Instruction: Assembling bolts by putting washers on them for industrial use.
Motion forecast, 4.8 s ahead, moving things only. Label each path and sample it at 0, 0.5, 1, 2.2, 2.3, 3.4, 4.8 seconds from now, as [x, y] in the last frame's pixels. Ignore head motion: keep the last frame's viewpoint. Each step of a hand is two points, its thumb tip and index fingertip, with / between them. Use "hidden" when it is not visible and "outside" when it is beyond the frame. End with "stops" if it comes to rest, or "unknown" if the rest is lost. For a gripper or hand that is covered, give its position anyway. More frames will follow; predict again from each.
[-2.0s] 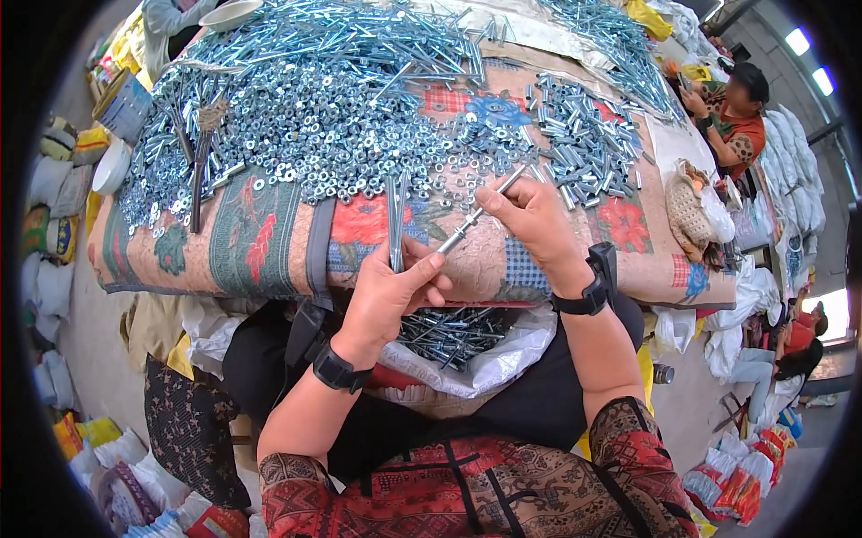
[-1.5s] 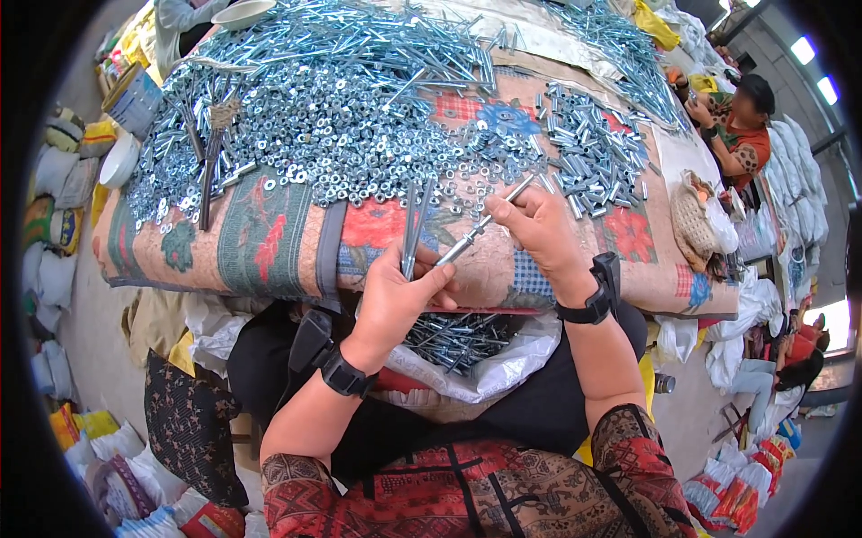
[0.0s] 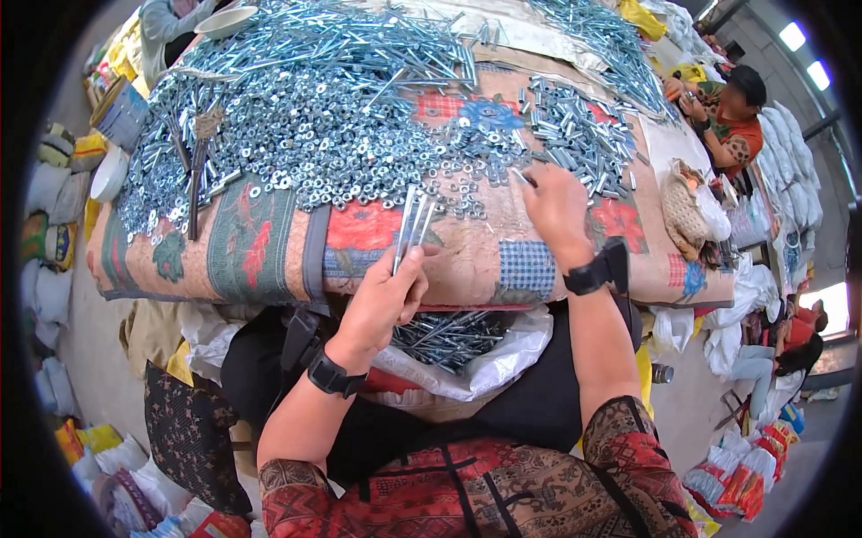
long steel bolt: [424, 229] [453, 253] [413, 234] [441, 239] [439, 239] [437, 242] [462, 220]
long steel bolt: [415, 226] [439, 244] [397, 221] [415, 232] [414, 232] [412, 221] hidden
long steel bolt: [404, 226] [421, 241] [377, 224] [393, 230] [392, 230] [389, 225] [391, 232]
short metal sleeve: [520, 178] [467, 232] [402, 277] hidden hidden [415, 279] [438, 243]
left hand: [416, 249]/[434, 258] [444, 269]/[455, 278] [409, 243]/[420, 254] [424, 255]/[429, 262] [424, 256]/[429, 263] [414, 252]/[423, 258] [421, 258]/[421, 258]
right hand: [523, 185]/[527, 172] [477, 228]/[465, 218] [508, 177]/[511, 169] [472, 208]/[469, 200] [470, 210]/[465, 201] [457, 222]/[452, 205] [459, 206]/[460, 216]

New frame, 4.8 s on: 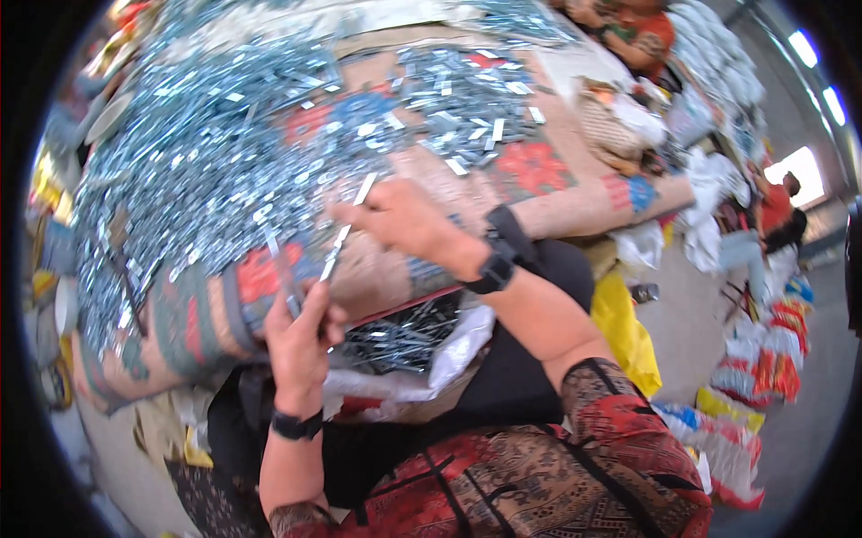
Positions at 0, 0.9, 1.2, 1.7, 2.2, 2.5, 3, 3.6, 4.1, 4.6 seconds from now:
long steel bolt: hidden hidden hidden [307, 255] [355, 264] [329, 278] [296, 266] [304, 266] [337, 259] [309, 263]
long steel bolt: [283, 272] [292, 271] [295, 268] [296, 258] [333, 267] [283, 256] [266, 265] [274, 264] [300, 268] [271, 270]
short metal sleeve: [330, 264] [336, 265] [341, 284] hidden hidden hidden hidden hidden hidden hidden
short metal sleeve: hidden hidden hidden hidden [364, 222] [324, 317] [304, 318] [310, 317] stops
left hand: [318, 285]/[322, 284] [323, 282]/[329, 283] [314, 284]/[330, 289] [310, 282]/[331, 274] [344, 296]/[364, 295] [299, 274]/[329, 269] [291, 279]/[311, 284] [297, 277]/[315, 281] [328, 285]/[338, 288] [305, 280]/[316, 283]
right hand: [333, 220]/[344, 228] [344, 226]/[341, 216] [343, 264]/[346, 253] [416, 148]/[416, 137] [367, 231]/[351, 225] [336, 277]/[330, 261] [397, 193]/[381, 186] [386, 197]/[383, 187] [358, 214]/[353, 209] [327, 216]/[313, 204]

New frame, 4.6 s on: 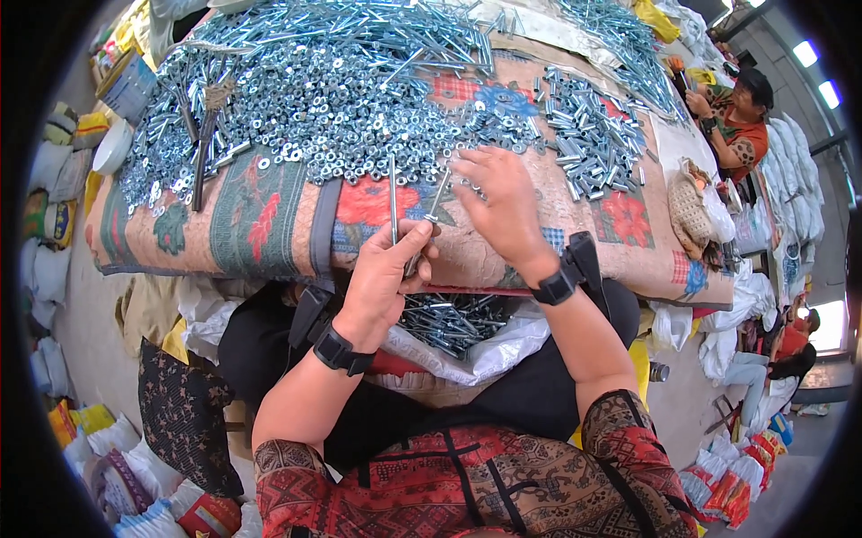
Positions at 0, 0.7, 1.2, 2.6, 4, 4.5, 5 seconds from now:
long steel bolt: [434, 213] [445, 236] [494, 202] [485, 206] hidden hidden hidden
long steel bolt: [393, 202] [399, 196] [439, 217] [416, 230] [480, 231] [464, 209] [417, 198]
short metal sleeve: [414, 262] [423, 263] [468, 235] [456, 233] hidden hidden hidden
short metal sleeve: hidden hidden hidden hidden [516, 185] [463, 218] [409, 253]
left hand: [424, 225]/[430, 233] [415, 217]/[436, 230] [451, 245]/[456, 255] [449, 246]/[449, 247] [465, 261]/[479, 263] [437, 230]/[449, 240] [409, 218]/[421, 219]
right hand: [465, 180]/[458, 163] [445, 231]/[444, 219] [499, 177]/[486, 190] [485, 198]/[474, 195] [523, 193]/[516, 174] [461, 255]/[459, 243] [524, 208]/[525, 196]

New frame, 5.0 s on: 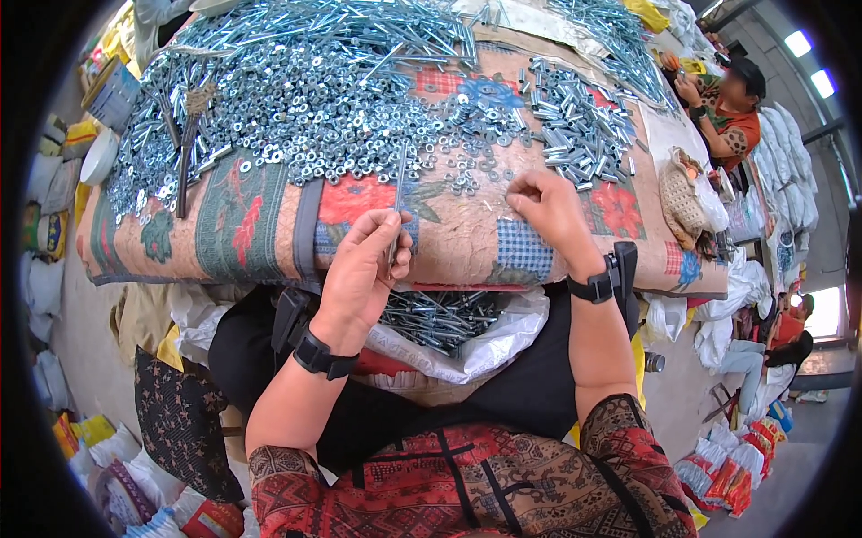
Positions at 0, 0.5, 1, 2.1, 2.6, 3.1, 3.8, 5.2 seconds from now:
long steel bolt: [399, 195] [436, 203] [431, 217] [441, 227] [444, 218] [473, 207] [471, 215] [451, 220]
short metal sleeve: [392, 252] [401, 259] [410, 266] [417, 262] [423, 249] [446, 240] [442, 245] [415, 257]
left hand: [391, 216]/[403, 217] [411, 227]/[426, 229] [419, 232]/[433, 236] [422, 228]/[432, 237] [392, 207]/[425, 223] [442, 245]/[434, 247] [444, 257]/[429, 253] [428, 264]/[408, 258]
right hand: [511, 201]/[511, 189] [482, 177]/[487, 176] [465, 181]/[459, 160] [474, 183]/[473, 170] [441, 206]/[439, 209] [483, 186]/[471, 196] [472, 191]/[465, 185] [427, 249]/[428, 235]

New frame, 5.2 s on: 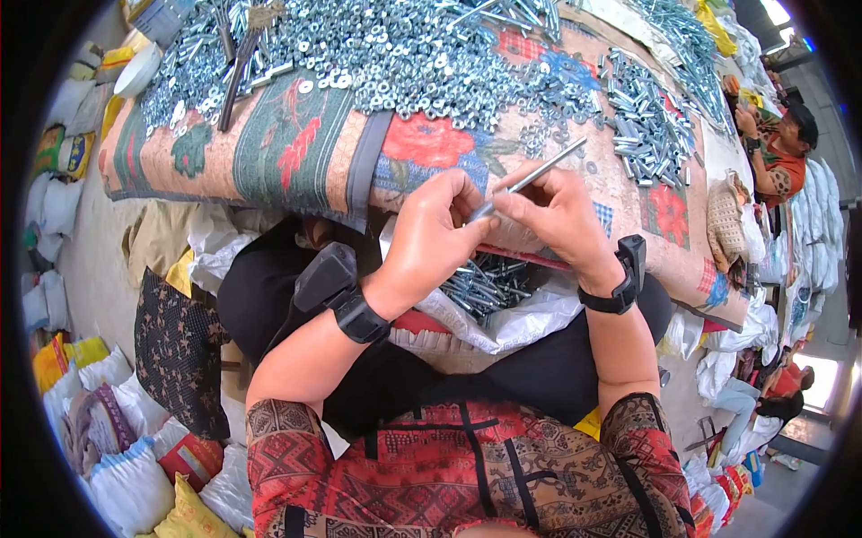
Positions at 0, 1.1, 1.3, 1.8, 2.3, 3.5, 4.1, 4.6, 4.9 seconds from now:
left hand: [492, 222]/[472, 212] [449, 156]/[441, 166] [432, 151]/[424, 167] [351, 142]/[369, 157] [388, 126]/[399, 148] [437, 53]/[450, 83] [435, 90]/[447, 116] [453, 111]/[463, 135] [450, 110]/[460, 133]
right hand: [498, 206]/[499, 193] [520, 286]/[521, 275] [489, 283]/[489, 271] [442, 254]/[445, 242] [442, 231]/[449, 221] [618, 67]/[623, 73] [507, 13]/[537, 22] [515, 17]/[537, 20] [523, 20]/[542, 24]

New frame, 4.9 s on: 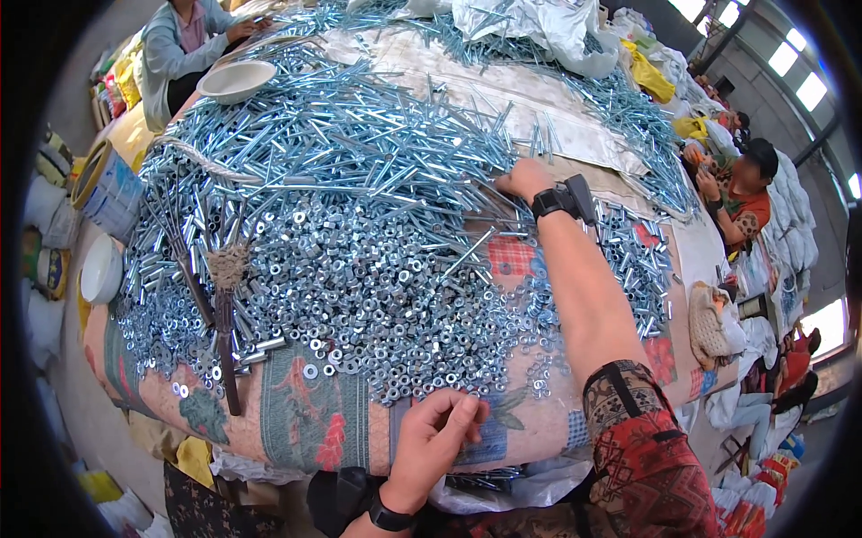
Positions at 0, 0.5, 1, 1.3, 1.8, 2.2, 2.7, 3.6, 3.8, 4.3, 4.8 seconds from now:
bunch of long steel bolts: [501, 202] [584, 207] [646, 243] [613, 345] [590, 386] [532, 474] [505, 431] [510, 455] [507, 454] stops
left hand: [471, 400]/[481, 411] [475, 397]/[482, 409] [492, 386]/[497, 398] [601, 371]/[593, 341] [614, 366]/[621, 341] [559, 468]/[558, 465] [520, 447]/[526, 451] [525, 482]/[519, 479] [525, 482]/[514, 477] [524, 485]/[511, 471] [519, 476]/[511, 467]
right hand: [498, 182]/[515, 178] [568, 206]/[572, 213] [620, 259]/[626, 261] [590, 350]/[597, 344] [558, 376]/[575, 365] [548, 439]/[558, 440] [578, 357]/[576, 339] [536, 417]/[522, 404] [528, 415]/[511, 402] [520, 416]/[510, 399] [596, 428]/[594, 412]

